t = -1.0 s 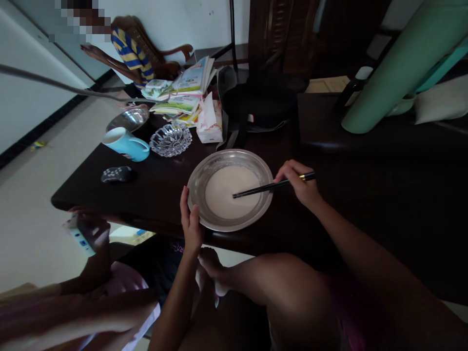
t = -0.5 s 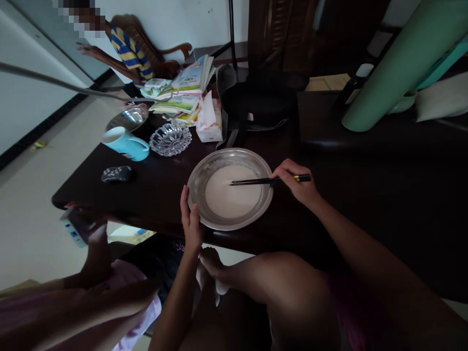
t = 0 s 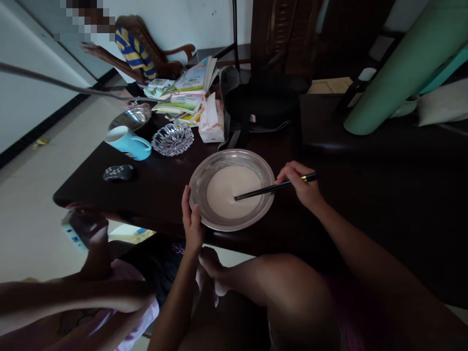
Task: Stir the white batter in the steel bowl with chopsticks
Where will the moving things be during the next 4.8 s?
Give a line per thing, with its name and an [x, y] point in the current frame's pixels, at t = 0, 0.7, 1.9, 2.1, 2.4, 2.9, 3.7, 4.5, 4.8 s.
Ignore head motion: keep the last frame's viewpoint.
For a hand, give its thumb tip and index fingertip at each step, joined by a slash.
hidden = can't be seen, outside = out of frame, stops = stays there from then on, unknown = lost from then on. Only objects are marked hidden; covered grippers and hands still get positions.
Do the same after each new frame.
pair of black chopsticks with gold bands: [276, 187] [269, 188] [279, 184] [270, 182] [266, 185] [281, 184] [264, 189] [276, 181] [273, 181]
right hand: [283, 168]/[276, 181] [280, 171]/[274, 182] [283, 166]/[277, 180] [279, 171]/[274, 182] [277, 173]/[272, 184] [285, 166]/[278, 179] [274, 176]/[270, 185] [281, 170]/[275, 181] [281, 170]/[275, 180]

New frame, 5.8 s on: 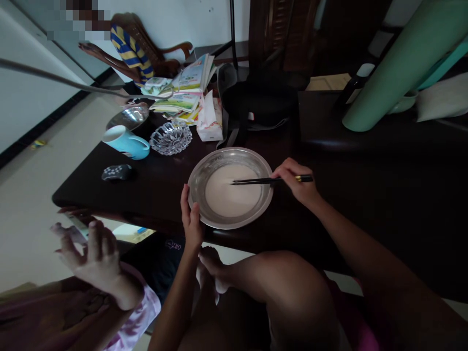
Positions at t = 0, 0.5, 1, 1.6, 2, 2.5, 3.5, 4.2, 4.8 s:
pair of black chopsticks with gold bands: [273, 180] [274, 188] [275, 179] [266, 182] [277, 179] [269, 187] [267, 188] [268, 183] [267, 187]

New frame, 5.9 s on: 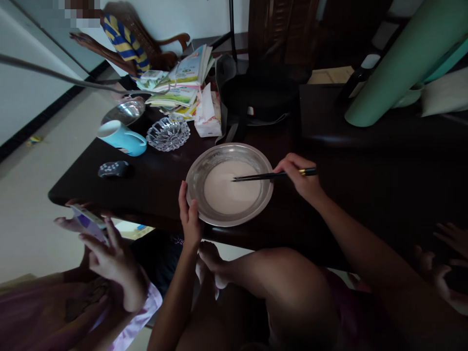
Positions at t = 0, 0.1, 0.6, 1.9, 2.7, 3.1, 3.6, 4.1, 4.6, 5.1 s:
pair of black chopsticks with gold bands: [275, 175] [283, 178] [265, 182] [266, 179] [279, 181] [270, 185] [278, 176] [264, 184] [278, 179] [263, 182]
right hand: [282, 162]/[276, 175] [287, 159]/[279, 174] [276, 169]/[272, 180] [277, 168]/[271, 179] [283, 162]/[275, 177] [278, 167]/[272, 181] [282, 163]/[274, 176] [275, 169]/[270, 180] [280, 163]/[273, 177] [272, 172]/[268, 181]

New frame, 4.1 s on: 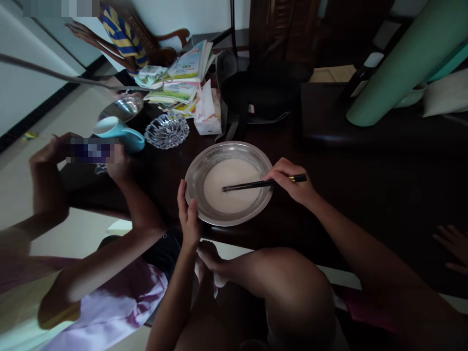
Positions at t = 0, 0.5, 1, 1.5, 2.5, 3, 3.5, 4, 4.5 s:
pair of black chopsticks with gold bands: [265, 183] [279, 178] [264, 181] [277, 181] [276, 182] [272, 175] [269, 184] [276, 175] [267, 182]
left hand: [195, 199]/[184, 181] [195, 199]/[184, 180] [194, 199]/[184, 181] [195, 199]/[184, 181] [194, 199]/[184, 181] [194, 198]/[184, 181] [195, 199]/[184, 181] [195, 208]/[170, 190] [307, 305]/[317, 269]

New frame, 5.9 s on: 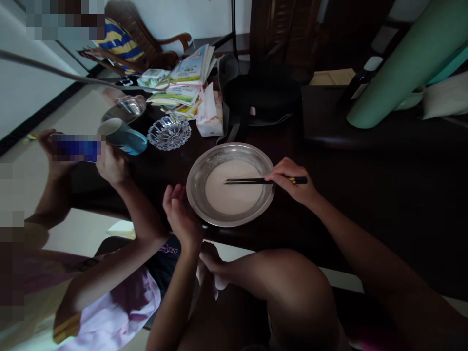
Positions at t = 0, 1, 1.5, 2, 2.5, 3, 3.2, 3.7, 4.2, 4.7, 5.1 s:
pair of black chopsticks with gold bands: [266, 181] [268, 180] [279, 184] [273, 178] [276, 184] [276, 175] [269, 184] [283, 176] [268, 179] [283, 180] [272, 185]
left hand: [174, 201]/[171, 185] [187, 200]/[195, 187] stops
right hand: [273, 175]/[269, 183] [275, 174]/[271, 182] [285, 164]/[277, 177] [279, 169]/[274, 178] [282, 165]/[275, 179] [281, 166]/[275, 178] [277, 170]/[272, 182] [287, 162]/[279, 175] [278, 170]/[272, 180] [288, 160]/[280, 175] [279, 170]/[274, 180]

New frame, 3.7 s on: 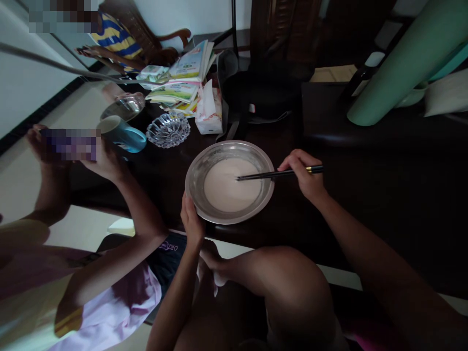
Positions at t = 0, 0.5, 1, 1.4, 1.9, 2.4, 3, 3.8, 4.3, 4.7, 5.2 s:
pair of black chopsticks with gold bands: [280, 174] [265, 176] [280, 177] [269, 182] [280, 174] [266, 184] [274, 182] [272, 174] [271, 181] [266, 177] [285, 179]
right hand: [285, 159]/[276, 173] [275, 167]/[270, 178] [286, 157]/[277, 172] [276, 167]/[271, 178] [284, 160]/[276, 173] [275, 169]/[269, 179] [282, 161]/[273, 173] [278, 164]/[272, 175] [280, 163]/[273, 175] [274, 168]/[269, 177] [293, 156]/[277, 166]

